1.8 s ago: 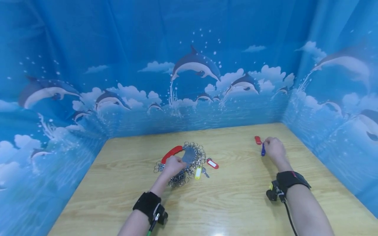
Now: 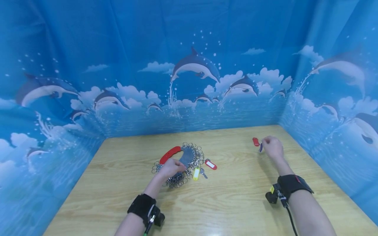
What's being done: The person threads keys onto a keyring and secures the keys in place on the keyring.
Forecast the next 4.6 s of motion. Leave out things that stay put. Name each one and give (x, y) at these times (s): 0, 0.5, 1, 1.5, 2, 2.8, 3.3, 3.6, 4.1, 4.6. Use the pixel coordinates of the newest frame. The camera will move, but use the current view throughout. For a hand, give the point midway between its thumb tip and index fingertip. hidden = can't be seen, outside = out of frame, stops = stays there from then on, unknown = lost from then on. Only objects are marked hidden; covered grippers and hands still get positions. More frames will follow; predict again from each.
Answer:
blue key tag: (260, 147) (262, 147) (260, 148) (255, 148) (245, 148) (231, 150) (225, 151) (218, 154) (212, 155) (205, 159)
right hand: (263, 140) (264, 140) (262, 140) (257, 140) (246, 141) (231, 143) (224, 144) (217, 147) (210, 149) (203, 152)

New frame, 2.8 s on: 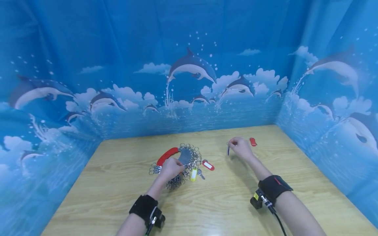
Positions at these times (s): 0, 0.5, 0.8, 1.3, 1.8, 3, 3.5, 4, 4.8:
blue key tag: (228, 151) (222, 152) (215, 155) (209, 156) (202, 159) (189, 170) stops
right hand: (228, 143) (221, 145) (214, 147) (207, 150) (200, 153) (186, 162) stops

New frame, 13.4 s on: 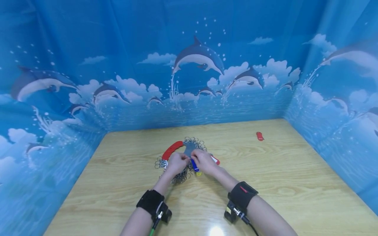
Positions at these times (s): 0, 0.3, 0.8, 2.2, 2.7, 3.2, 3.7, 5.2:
blue key tag: (194, 166) (196, 166) (196, 166) (196, 166) (198, 164) (202, 168) (200, 173) (198, 179)
left hand: (189, 160) (189, 160) (190, 160) (190, 161) (187, 169) (184, 182) (184, 180) (181, 175)
right hand: (191, 158) (191, 158) (191, 158) (191, 158) (194, 156) (197, 161) (196, 166) (254, 129)

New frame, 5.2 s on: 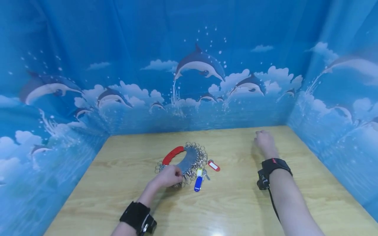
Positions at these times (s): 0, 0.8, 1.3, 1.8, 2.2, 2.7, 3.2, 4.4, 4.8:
red key tag: hidden hidden hidden (269, 137) (261, 131) (240, 137) (211, 161) (194, 173) (191, 174)
left hand: (180, 180) (179, 180) (181, 179) (181, 176) (181, 174) (182, 174) stops
right hand: (256, 135) (261, 146) (268, 147) (268, 129) (261, 121) (239, 129) (209, 154) (191, 168) (188, 168)

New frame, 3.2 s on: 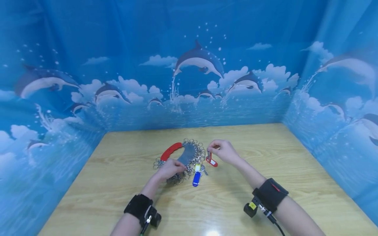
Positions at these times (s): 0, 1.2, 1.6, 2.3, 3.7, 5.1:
red key tag: (210, 157) (193, 169) (190, 170) (189, 169) hidden hidden
right hand: (208, 150) (190, 164) (187, 164) stops

